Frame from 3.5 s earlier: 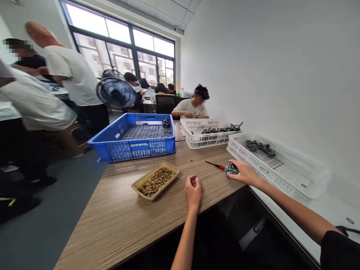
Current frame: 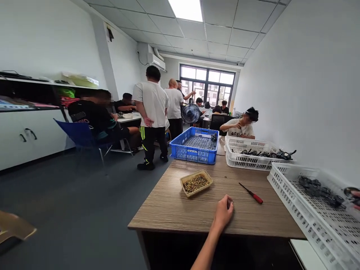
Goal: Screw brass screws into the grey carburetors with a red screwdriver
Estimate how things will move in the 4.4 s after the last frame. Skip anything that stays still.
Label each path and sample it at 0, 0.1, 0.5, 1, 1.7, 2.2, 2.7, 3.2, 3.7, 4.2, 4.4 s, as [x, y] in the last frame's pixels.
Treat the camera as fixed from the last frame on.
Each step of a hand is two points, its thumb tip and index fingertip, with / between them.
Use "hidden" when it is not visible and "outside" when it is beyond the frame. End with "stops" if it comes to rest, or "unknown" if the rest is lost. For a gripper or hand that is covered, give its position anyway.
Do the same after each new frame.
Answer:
grey carburetor: hidden [330, 184] [257, 191] [235, 199] [234, 200] [228, 199] [230, 201] stops
left hand: [231, 204]/[232, 203] [231, 204]/[232, 202] [231, 202]/[228, 195] [238, 207]/[227, 188] [238, 208]/[230, 192] [232, 197]/[224, 185] [197, 177]/[198, 178] [197, 179]/[196, 180] [200, 178]/[201, 178] [226, 193]/[228, 194] [226, 194]/[228, 195]

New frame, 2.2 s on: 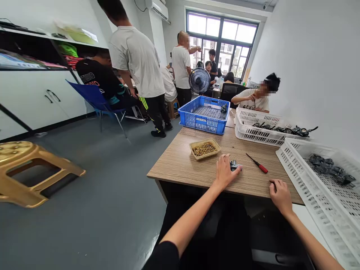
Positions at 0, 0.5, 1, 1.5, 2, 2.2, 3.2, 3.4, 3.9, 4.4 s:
left hand: [238, 164]/[231, 153] [204, 144]/[206, 145] [204, 145]/[204, 147] [208, 145]/[208, 145] [232, 160]/[234, 161] [232, 161]/[234, 163] [237, 164]/[235, 166] [236, 164]/[235, 165] stops

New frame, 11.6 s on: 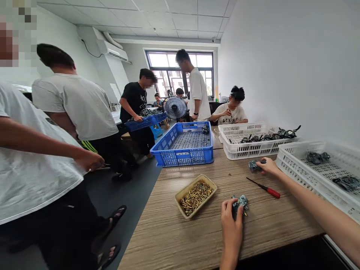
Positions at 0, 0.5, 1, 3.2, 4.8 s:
grey carburetor: [256, 166] [264, 171] stops
grey carburetor: [348, 184] [348, 184] hidden [290, 174] [292, 191]
yellow tray of brass screws: [196, 196] [196, 196] [196, 196] [204, 189] hidden
left hand: [239, 204]/[239, 200] [240, 203]/[239, 199] [252, 195]/[246, 188] [203, 203]/[192, 197] unknown
right hand: [255, 163]/[259, 162] [272, 161]/[276, 157] unknown

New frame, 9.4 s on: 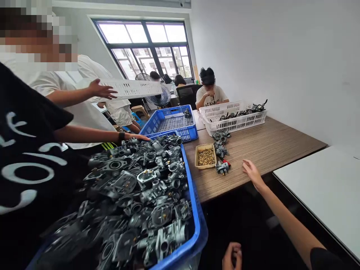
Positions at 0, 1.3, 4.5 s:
right hand: [242, 162]/[241, 159] [258, 248]/[256, 248] [277, 193]/[265, 183]

